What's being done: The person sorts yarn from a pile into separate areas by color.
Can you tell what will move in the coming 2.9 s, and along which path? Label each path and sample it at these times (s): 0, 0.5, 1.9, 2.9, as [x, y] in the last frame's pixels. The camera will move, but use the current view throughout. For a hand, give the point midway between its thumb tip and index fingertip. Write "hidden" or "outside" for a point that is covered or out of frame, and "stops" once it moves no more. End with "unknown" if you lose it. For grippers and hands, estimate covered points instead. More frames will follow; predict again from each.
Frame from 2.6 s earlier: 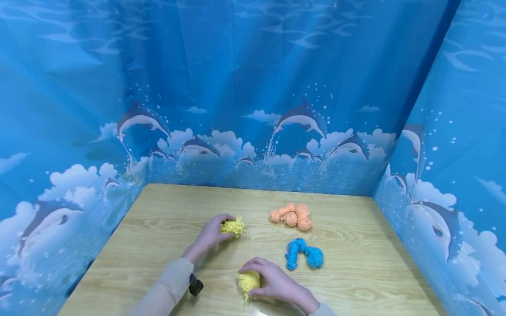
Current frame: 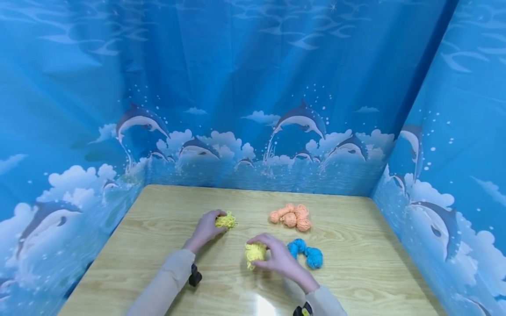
yellow yarn ball: [255, 253] [255, 243] [242, 227] [241, 229]
right hand: [249, 253] [248, 243] [237, 227] [236, 225]

